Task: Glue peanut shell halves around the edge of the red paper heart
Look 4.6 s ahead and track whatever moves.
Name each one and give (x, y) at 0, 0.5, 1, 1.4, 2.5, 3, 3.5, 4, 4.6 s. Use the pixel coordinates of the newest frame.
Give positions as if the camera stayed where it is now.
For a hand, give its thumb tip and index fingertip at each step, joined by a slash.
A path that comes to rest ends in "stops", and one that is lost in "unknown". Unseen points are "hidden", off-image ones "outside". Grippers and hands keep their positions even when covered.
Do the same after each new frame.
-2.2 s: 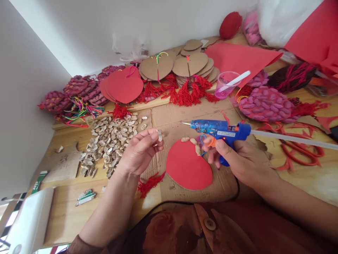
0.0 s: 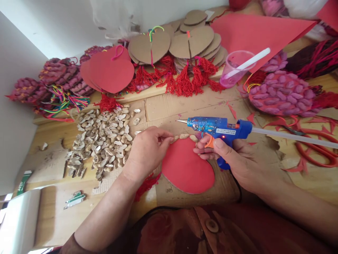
left hand: (170, 138)/(172, 138) (173, 139)/(173, 139) (172, 139)/(173, 140) (167, 138)/(172, 137) (172, 146)/(177, 142) (159, 147)/(173, 144) (165, 147)/(176, 144) (172, 149)/(179, 140) (176, 148)/(177, 140)

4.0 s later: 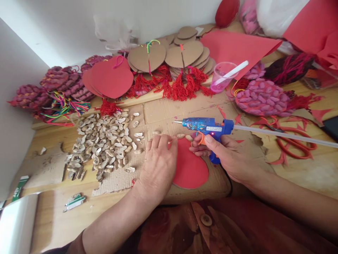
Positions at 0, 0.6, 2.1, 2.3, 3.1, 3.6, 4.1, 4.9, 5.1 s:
blue hot glue gun: (209, 127) (209, 127) (213, 124) (209, 127) (214, 122) (218, 119) (216, 123) (213, 126) (211, 127)
red paper heart with tassel: (184, 164) (184, 164) (181, 175) (180, 172) (175, 173) (171, 176) stops
left hand: (170, 149)/(175, 140) (173, 147)/(174, 140) (194, 204)/(183, 161) (187, 191)/(183, 159) (142, 175)/(151, 166) (129, 169)/(132, 167) (119, 168)/(127, 163) (126, 179)/(127, 178) (129, 175)/(132, 172)

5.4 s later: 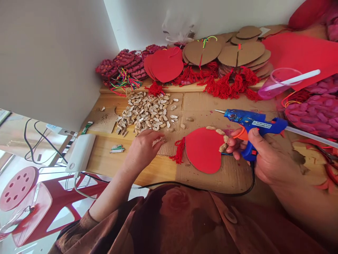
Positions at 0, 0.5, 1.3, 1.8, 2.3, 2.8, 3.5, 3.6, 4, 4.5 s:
blue hot glue gun: (255, 122) (258, 122) (262, 125) (276, 122) (262, 142) (258, 143) (253, 145) stops
left hand: (162, 141)/(164, 137) (162, 141)/(164, 142) (215, 141)/(219, 138) (208, 126)/(206, 121) (201, 122)/(201, 121) (204, 126)/(201, 125) (206, 129)/(202, 128) stops
right hand: (247, 127)/(234, 135) (251, 128)/(237, 135) (268, 132)/(244, 138) (263, 132)/(243, 132) (245, 155)/(238, 151) unknown

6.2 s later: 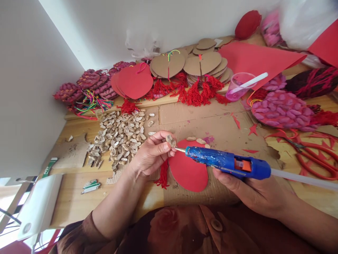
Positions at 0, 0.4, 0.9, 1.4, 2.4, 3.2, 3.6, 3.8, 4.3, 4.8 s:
blue hot glue gun: hidden (226, 162) (225, 162) (225, 160) (226, 134) (224, 135) (231, 132) (230, 132) (226, 133) (223, 133)
peanut shell half: (171, 142) (172, 142) (172, 143) (171, 143) (183, 142) (183, 141) (182, 142) (182, 141) stops
left hand: (173, 146)/(172, 141) (173, 146)/(172, 142) (173, 147)/(172, 142) (173, 146)/(172, 142) (180, 143)/(180, 141) (181, 143)/(179, 141) (173, 138)/(176, 139) (179, 141)/(181, 140) (179, 141)/(183, 141) (180, 140)/(183, 142)

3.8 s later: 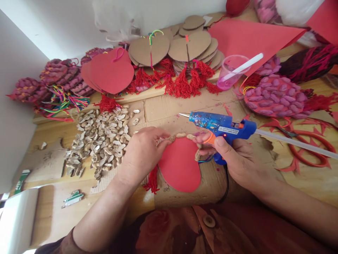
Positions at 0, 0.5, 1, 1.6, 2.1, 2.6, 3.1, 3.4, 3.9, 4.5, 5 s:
blue hot glue gun: (222, 127) (217, 128) (215, 128) (217, 126) stops
left hand: (168, 139)/(170, 138) (168, 139)/(172, 138) (168, 138)/(173, 140) (160, 138)/(168, 136) (168, 139)/(176, 139) (169, 139)/(176, 141) (168, 139)/(176, 141) (167, 138)/(176, 141) (170, 139)/(175, 143) (171, 140)/(174, 144) (167, 138)/(176, 142)

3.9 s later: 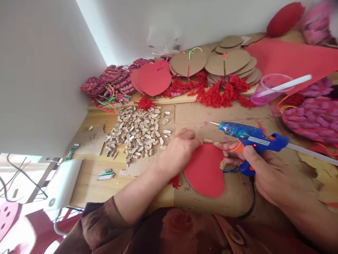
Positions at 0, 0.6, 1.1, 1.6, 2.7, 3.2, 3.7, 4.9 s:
blue hot glue gun: (251, 137) (252, 138) (251, 137) (254, 135) (272, 140) (254, 139) (257, 140) (248, 142)
red paper heart with tassel: (204, 169) (204, 169) (204, 169) (204, 169) (202, 167) (200, 166) (206, 180) (203, 178)
left hand: (197, 143)/(200, 148) (198, 143)/(199, 148) (194, 141)/(201, 147) (191, 141)/(200, 142) (183, 191)/(190, 191) (189, 186)/(184, 182) (180, 167)/(182, 155) (162, 159)/(166, 158)
right hand: (243, 143)/(228, 146) (239, 143)/(227, 146) (241, 145)/(229, 146) (246, 142)/(234, 146) (260, 150)/(244, 151) (245, 150)/(231, 149) (246, 147)/(231, 151) (240, 150)/(228, 153)

